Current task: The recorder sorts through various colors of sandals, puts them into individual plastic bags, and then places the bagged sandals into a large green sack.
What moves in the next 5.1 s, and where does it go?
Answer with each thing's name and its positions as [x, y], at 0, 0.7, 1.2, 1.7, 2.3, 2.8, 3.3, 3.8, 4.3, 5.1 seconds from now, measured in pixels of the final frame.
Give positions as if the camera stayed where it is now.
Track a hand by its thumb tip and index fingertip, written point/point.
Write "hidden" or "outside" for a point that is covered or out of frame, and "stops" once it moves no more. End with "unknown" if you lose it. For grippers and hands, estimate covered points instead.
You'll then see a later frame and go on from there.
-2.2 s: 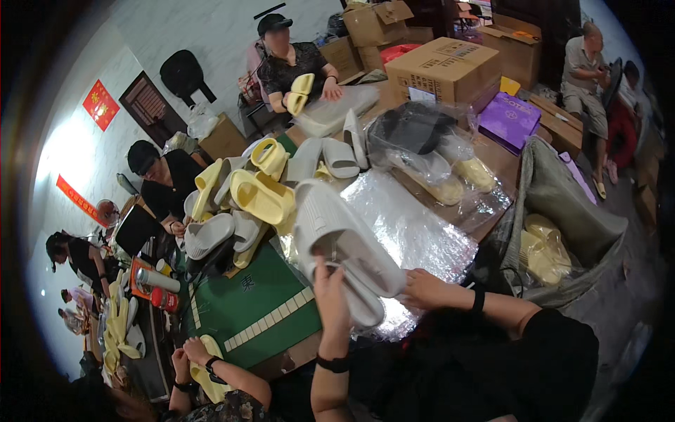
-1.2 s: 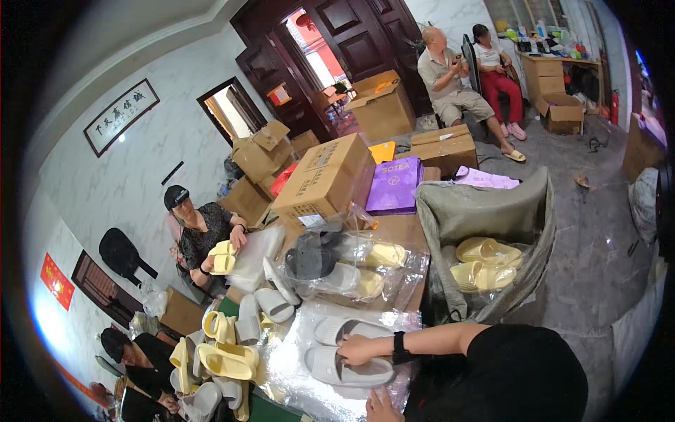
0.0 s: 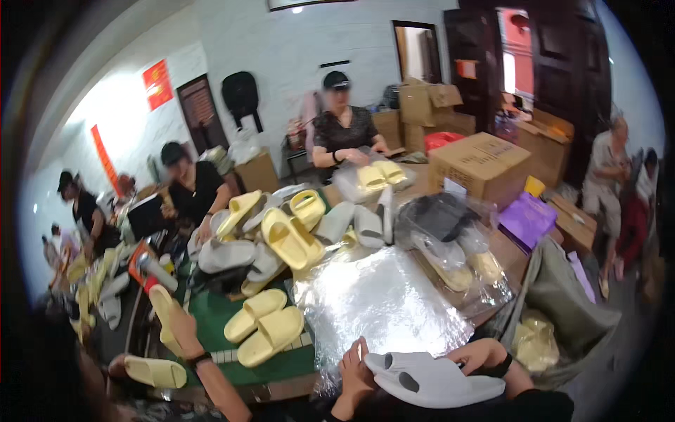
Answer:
pair of grey sandals: [435, 380] [439, 381] [438, 381] [425, 344] [402, 314] [376, 314] stops
clear plastic bag: [380, 311] [372, 308] [374, 312] [361, 317] [380, 320] [380, 321] [398, 314] [406, 322] [380, 326] [383, 323]
left hand: [378, 365]/[363, 339] [363, 356]/[366, 341] [356, 336]/[355, 329] [379, 338]/[376, 324] [426, 364]/[440, 346] [417, 372]/[429, 352] [413, 378]/[423, 361] [396, 395]/[395, 376] [353, 371]/[349, 358] [334, 352]/[331, 343]
right hand: [456, 381]/[432, 377] [468, 383]/[444, 382] [465, 384]/[443, 382] [441, 351]/[443, 342] [411, 337]/[416, 326] [388, 351]/[374, 338] [454, 352]/[443, 343] [380, 364]/[376, 346] [391, 361]/[387, 346] [419, 330]/[441, 306]

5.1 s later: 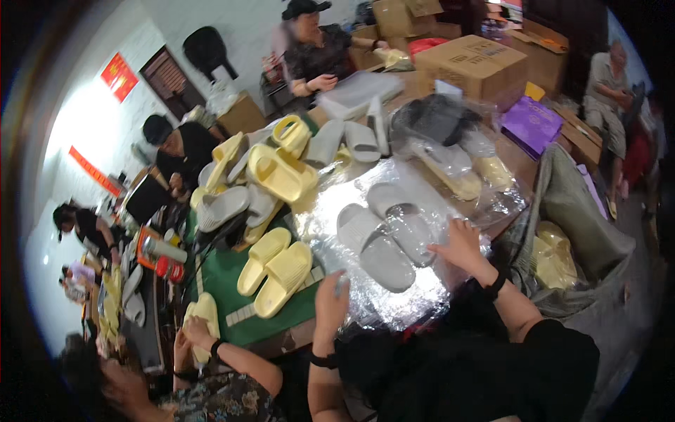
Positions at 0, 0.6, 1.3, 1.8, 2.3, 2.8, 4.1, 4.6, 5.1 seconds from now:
pair of grey sandals: [387, 234] [382, 241] [378, 242] [478, 142] [563, 223] [580, 248] [552, 249] [555, 255] [555, 255]
clear plastic bag: [392, 245] [399, 251] [400, 252] [479, 151] [561, 229] [577, 254] [555, 254] [559, 258] [559, 258]
left hand: [347, 284]/[342, 274] [377, 299]/[357, 278] [369, 297]/[351, 279] [388, 300]/[378, 279] [381, 301]/[369, 282] [386, 296]/[376, 276] [385, 296]/[375, 276] [387, 295]/[376, 275] [366, 293]/[344, 276]
right hand: [433, 248]/[453, 220] [399, 245]/[419, 216] [401, 254]/[408, 227] [526, 206]/[535, 175] [592, 234]/[591, 214] [602, 242]/[599, 224] [543, 259]/[556, 242] [477, 293]/[468, 281] [416, 257]/[420, 228]

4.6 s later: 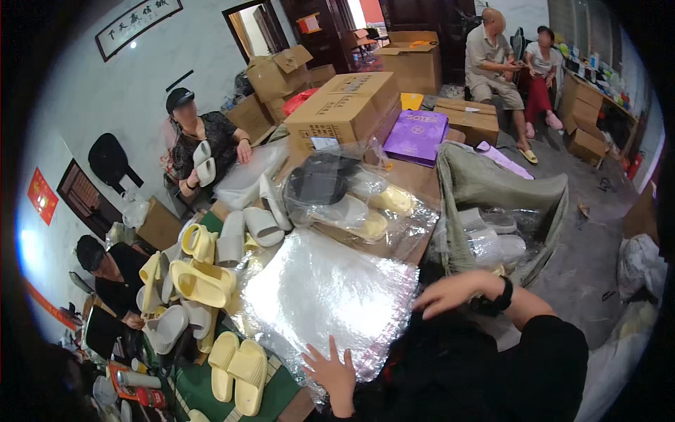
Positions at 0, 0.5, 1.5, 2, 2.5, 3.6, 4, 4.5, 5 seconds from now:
pair of yellow sandals: [238, 371] [238, 371] [238, 371] [237, 372] [256, 373] [317, 288] [326, 280] [388, 307] [313, 290]
clear plastic bag: [327, 304] [327, 304] [327, 304] [327, 304] [327, 304] [327, 304] [331, 310] [318, 318] [318, 304]
left hand: [348, 352]/[329, 340] [328, 359]/[301, 352] [313, 345]/[298, 342] [240, 373]/[218, 380] [254, 370]/[251, 373] [358, 346]/[347, 332] [345, 340]/[328, 329] [339, 348]/[332, 322] [362, 364]/[358, 342]
right hand: [426, 316]/[414, 309] [357, 308]/[348, 282] [346, 286]/[339, 260] [356, 329]/[338, 313] [360, 325]/[341, 308] [320, 293]/[316, 287] [332, 273]/[323, 257] [390, 308]/[376, 301] [372, 322]/[360, 317]

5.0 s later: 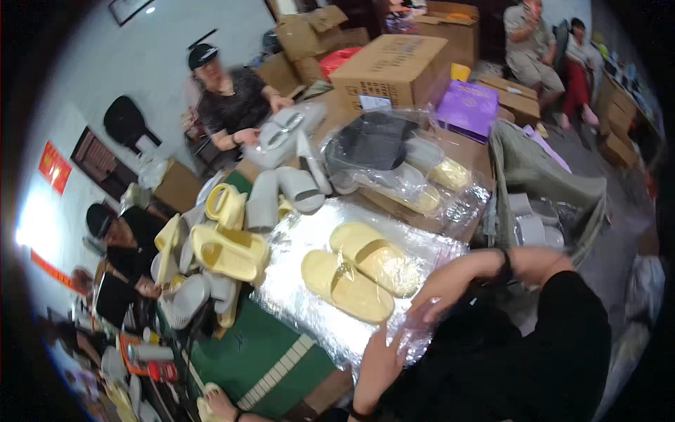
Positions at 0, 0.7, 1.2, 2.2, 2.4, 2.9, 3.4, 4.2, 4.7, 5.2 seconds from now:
clear plastic bag: [361, 280] [368, 264] stops
stack of bagged black, grey and yellow sandals: [399, 160] [383, 163] [383, 169] [572, 253] [575, 241] [563, 235] [549, 241] [546, 247] stops
large green woven sack: [543, 200] [543, 200] [543, 200] [531, 187] [512, 200] [524, 199] [535, 196] [538, 211] [539, 222] [541, 221]
left hand: [403, 347]/[403, 324] [389, 189]/[381, 198] [378, 209]/[388, 218] [511, 219]/[500, 231] [491, 240]/[475, 247] [471, 251]/[474, 257] [483, 259]/[481, 270] [466, 263]/[463, 278] [471, 277]/[465, 288] [473, 267]/[468, 283]
right hand: [419, 304]/[405, 297] [417, 162]/[428, 165] [422, 168]/[419, 184] [584, 289]/[574, 286] [585, 272]/[571, 269] [544, 261]/[540, 260] [527, 268]/[531, 270] [607, 204]/[595, 211] [602, 197]/[601, 195] [592, 207]/[595, 214]

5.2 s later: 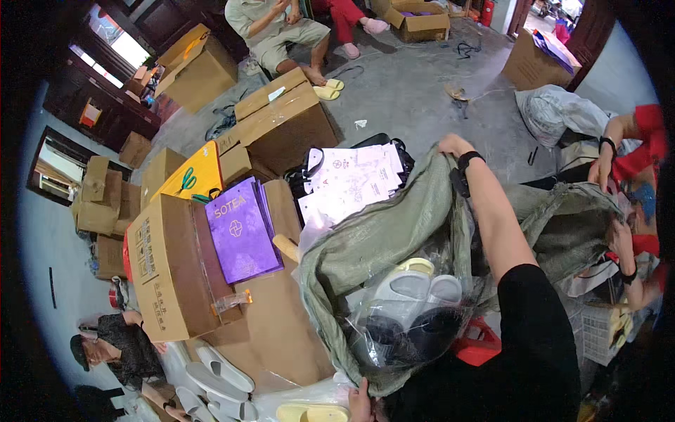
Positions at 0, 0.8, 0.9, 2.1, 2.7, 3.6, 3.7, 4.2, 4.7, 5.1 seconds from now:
large green woven sack: [385, 269] [380, 412] outside [583, 323] [582, 300] [562, 293] [555, 287] [537, 266] stops
large green woven sack: [559, 227] [559, 227] [559, 227] [559, 227] [559, 227] [467, 360] [445, 359] [362, 322] [357, 320] [348, 234]
left hand: [361, 383]/[368, 394] [431, 402]/[434, 387] [445, 405]/[448, 392] [561, 324]/[574, 304] [533, 230]/[477, 222] [367, 298]/[371, 296] [353, 298]/[358, 295] [313, 352]/[332, 340] [298, 334]/[307, 331] [259, 269]/[255, 256]
right hand: [431, 163]/[439, 162] [481, 376]/[482, 347] [451, 402]/[459, 369] [620, 312]/[618, 298] [613, 301]/[616, 292] [613, 260]/[616, 259] [605, 256]/[616, 265] [424, 289]/[407, 265] [456, 297]/[449, 287] [476, 139]/[473, 131]

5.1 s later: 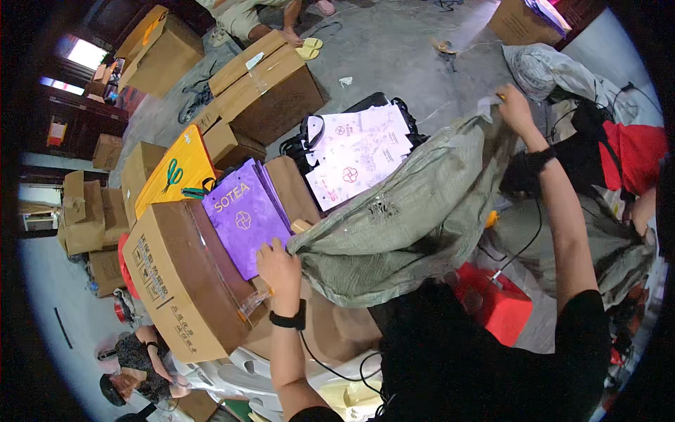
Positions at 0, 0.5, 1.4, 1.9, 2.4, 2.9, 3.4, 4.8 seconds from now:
large green woven sack: [406, 216] [393, 197] [384, 205] [391, 207] [399, 204] [403, 213] [410, 213] [400, 246]
left hand: [283, 252]/[277, 240] [285, 229]/[275, 225] [296, 242]/[294, 231] [309, 244]/[303, 231] [340, 256]/[324, 241] [350, 259]/[327, 246] [362, 254]/[365, 242] [415, 308]/[416, 300]
right hand: [501, 102]/[498, 94] [444, 103]/[446, 92] [451, 123]/[447, 135] [455, 139]/[457, 138] [460, 131]/[461, 131] [462, 129]/[464, 131] [465, 127]/[467, 130] [462, 199]/[459, 177]

